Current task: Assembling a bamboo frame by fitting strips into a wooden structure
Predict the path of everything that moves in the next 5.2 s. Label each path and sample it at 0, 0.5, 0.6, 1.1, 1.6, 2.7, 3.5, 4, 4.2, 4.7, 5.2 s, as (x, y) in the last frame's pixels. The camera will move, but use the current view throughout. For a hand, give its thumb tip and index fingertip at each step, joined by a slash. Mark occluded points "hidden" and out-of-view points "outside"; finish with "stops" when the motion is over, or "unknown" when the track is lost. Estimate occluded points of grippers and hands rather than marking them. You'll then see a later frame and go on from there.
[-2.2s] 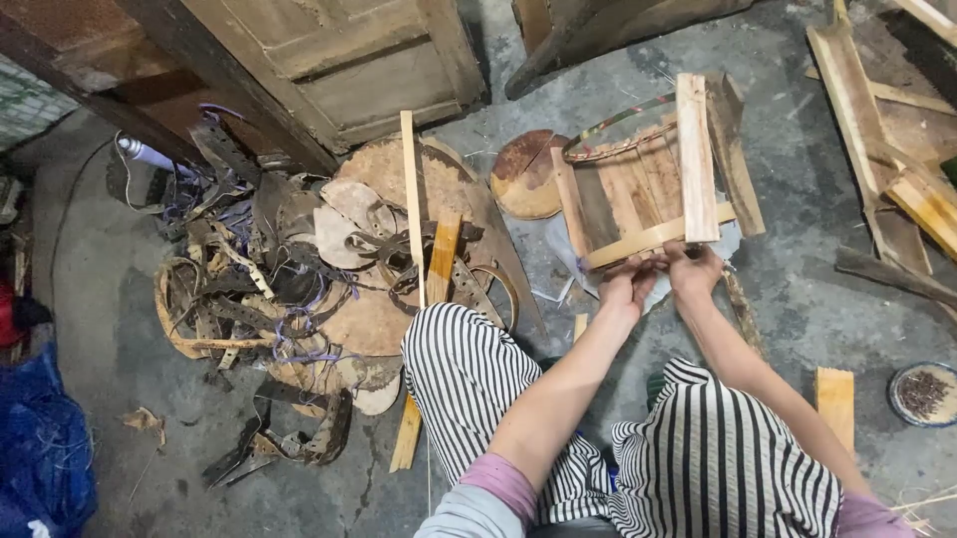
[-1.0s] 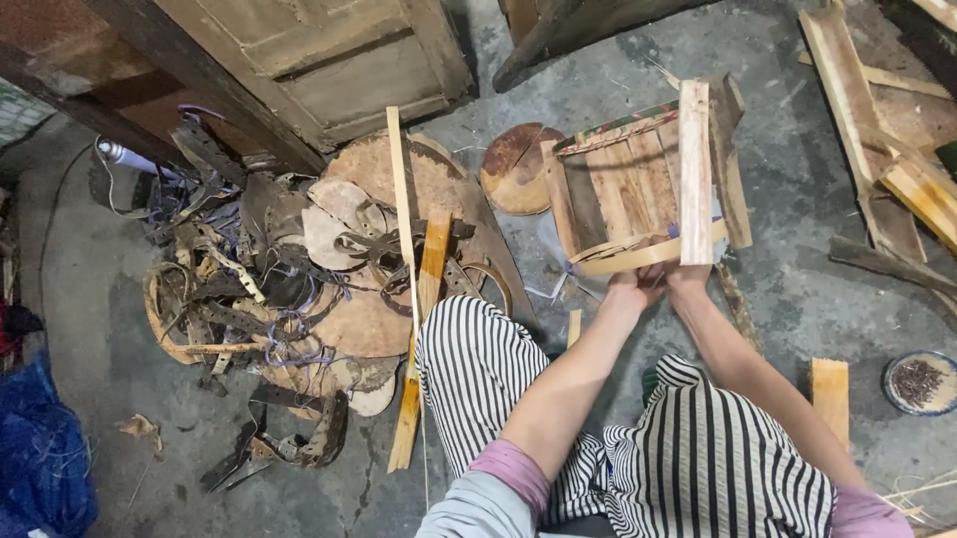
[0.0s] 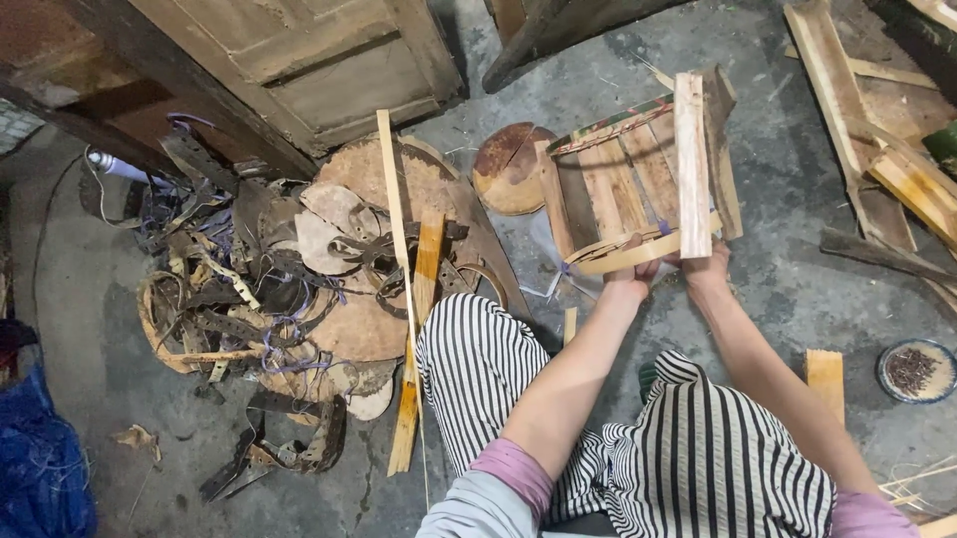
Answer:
wooden slatted frame with bamboo hoops: (634, 176) (633, 182) (632, 183) (629, 171) (642, 163) (640, 158) (636, 158) (636, 155) (639, 156) (636, 156) (630, 153)
left hand: (642, 231)/(636, 242) (640, 228)/(640, 243) (643, 226)/(637, 244) (634, 228)/(637, 240) (619, 236)/(625, 240) (609, 232)/(598, 242) (603, 228)/(588, 241) (605, 221)/(584, 243) (604, 219)/(585, 242) (600, 225)/(586, 238) (606, 275)/(580, 267)
right hand: (670, 236)/(685, 231) (658, 244)/(666, 246) (660, 240)/(666, 242) (663, 241)/(663, 240) (668, 243)/(678, 252) (647, 235)/(647, 226) (630, 245)/(639, 225) (626, 221)/(639, 224) (631, 224)/(644, 225) (636, 225)/(642, 225) (619, 217)/(632, 219)

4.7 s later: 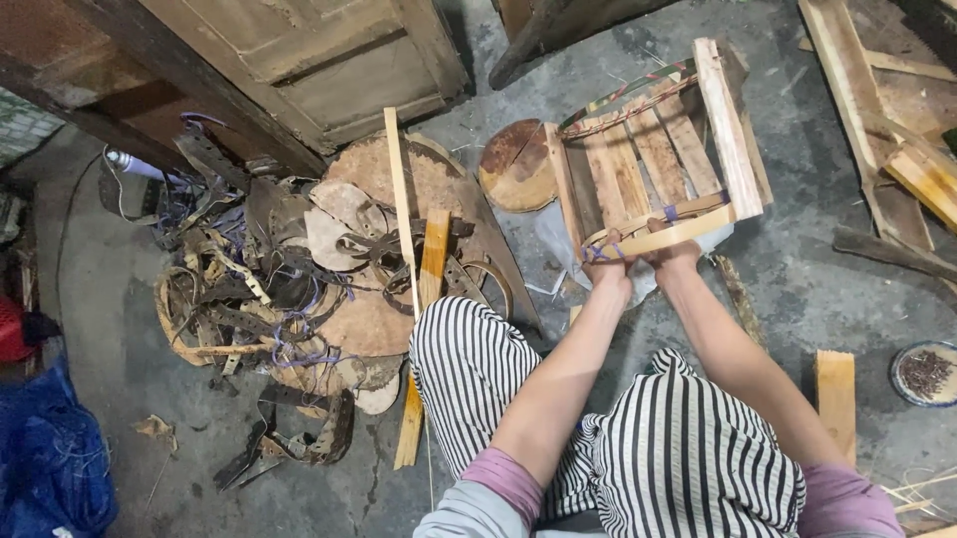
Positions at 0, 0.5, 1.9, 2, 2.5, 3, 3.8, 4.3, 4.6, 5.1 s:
left hand: (617, 224)/(601, 238) (622, 277)/(595, 268) (600, 259)/(599, 239) (598, 259)/(597, 240) (603, 256)/(597, 241) (598, 272)/(570, 229) (625, 220)/(604, 244) (628, 215)/(622, 232) (628, 217)/(620, 238) (627, 213)/(627, 230)
right hand: (654, 225)/(660, 225) (637, 217)/(650, 219) (646, 220)/(662, 224) (647, 221)/(664, 224) (648, 219)/(665, 222) (645, 223)/(663, 224) (652, 219)/(667, 225) (649, 219)/(666, 225) (653, 207)/(675, 225) (647, 209)/(666, 232)

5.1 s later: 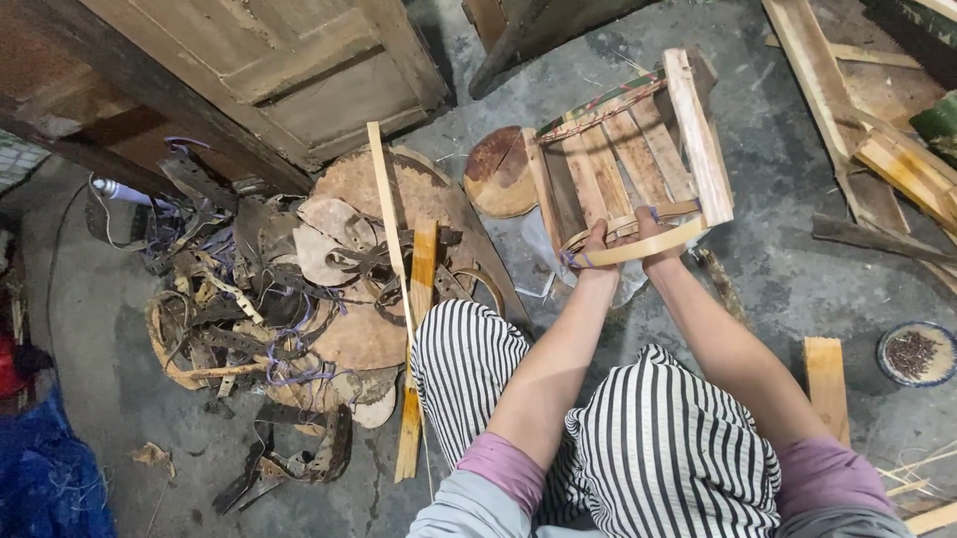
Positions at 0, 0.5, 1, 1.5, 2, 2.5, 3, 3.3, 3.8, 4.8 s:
left hand: (605, 212)/(607, 229) (604, 211)/(609, 227) (597, 217)/(600, 226) (592, 240)/(586, 239) (587, 235)/(582, 236) (646, 270)/(640, 275) (624, 237)/(617, 233) (614, 234)/(606, 233) (613, 239)/(602, 230) (608, 230)/(599, 225)
right hand: (622, 207)/(643, 228) (633, 205)/(641, 228) (619, 200)/(648, 224) (620, 200)/(654, 214) (620, 202)/(657, 214) (616, 203)/(656, 211) (624, 202)/(654, 209) (622, 203)/(653, 211) stops

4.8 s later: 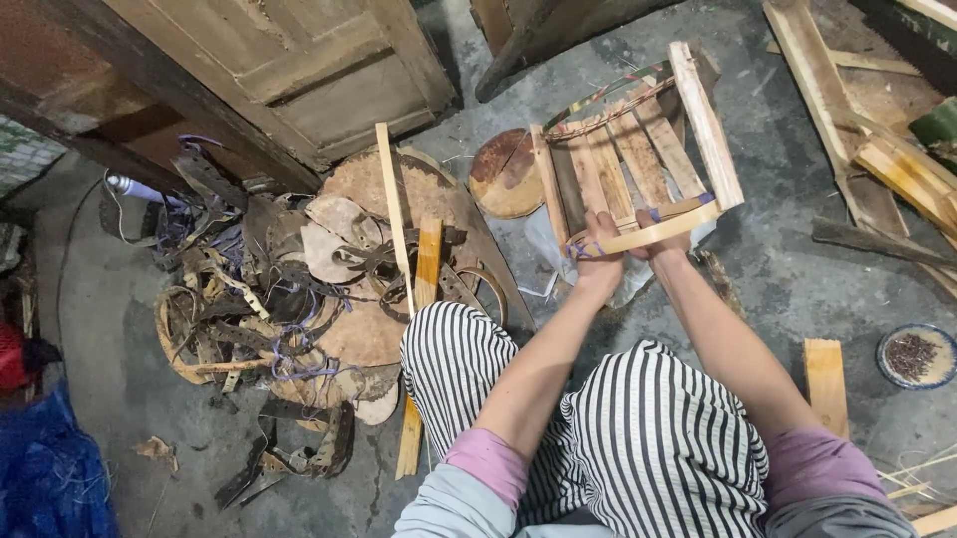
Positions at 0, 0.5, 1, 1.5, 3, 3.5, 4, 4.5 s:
wooden slatted frame with bamboo hoops: (632, 154) (633, 155) (632, 158) (632, 159) (632, 169) (631, 175) (621, 180) (623, 176)
right hand: (619, 209)/(652, 217) (622, 210)/(655, 216) (619, 211)/(655, 219) (623, 212)/(654, 221) (640, 217)/(662, 235) (665, 270)/(671, 271) (829, 455)/(832, 441) (813, 436)/(854, 444)

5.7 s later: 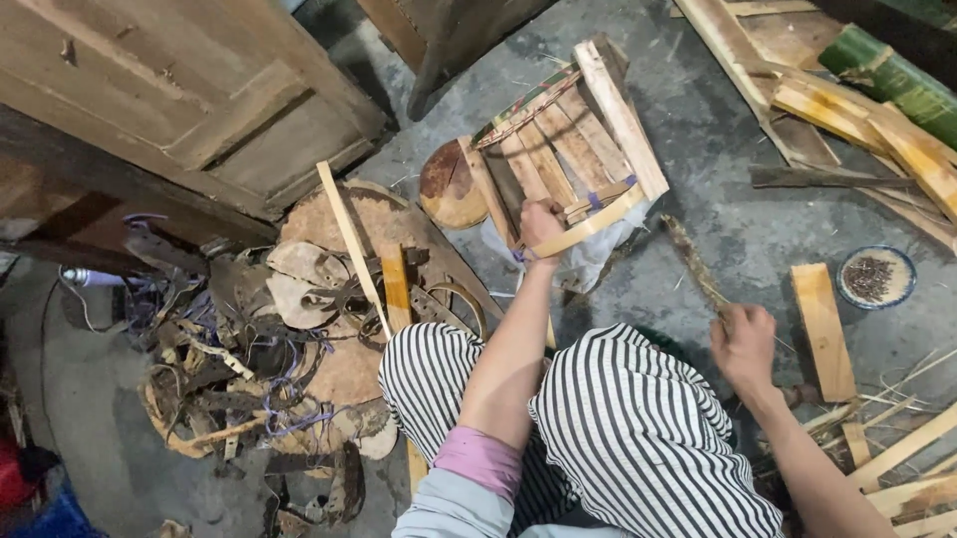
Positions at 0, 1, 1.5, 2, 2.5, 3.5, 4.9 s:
thin bamboo sliver: (772, 338) (749, 319) stops
left hand: (563, 215)/(563, 212) (559, 216)/(564, 213) (553, 208)/(564, 213) (543, 204)/(546, 207) (547, 202)/(555, 206) (562, 210)/(565, 210) (555, 207)/(558, 207)
right hand: (713, 321)/(720, 306) (592, 254)/(594, 241) (824, 310)/(820, 287) (875, 259)/(871, 279) (848, 260)/(837, 262) (601, 213)/(605, 200) (575, 203)/(575, 201)

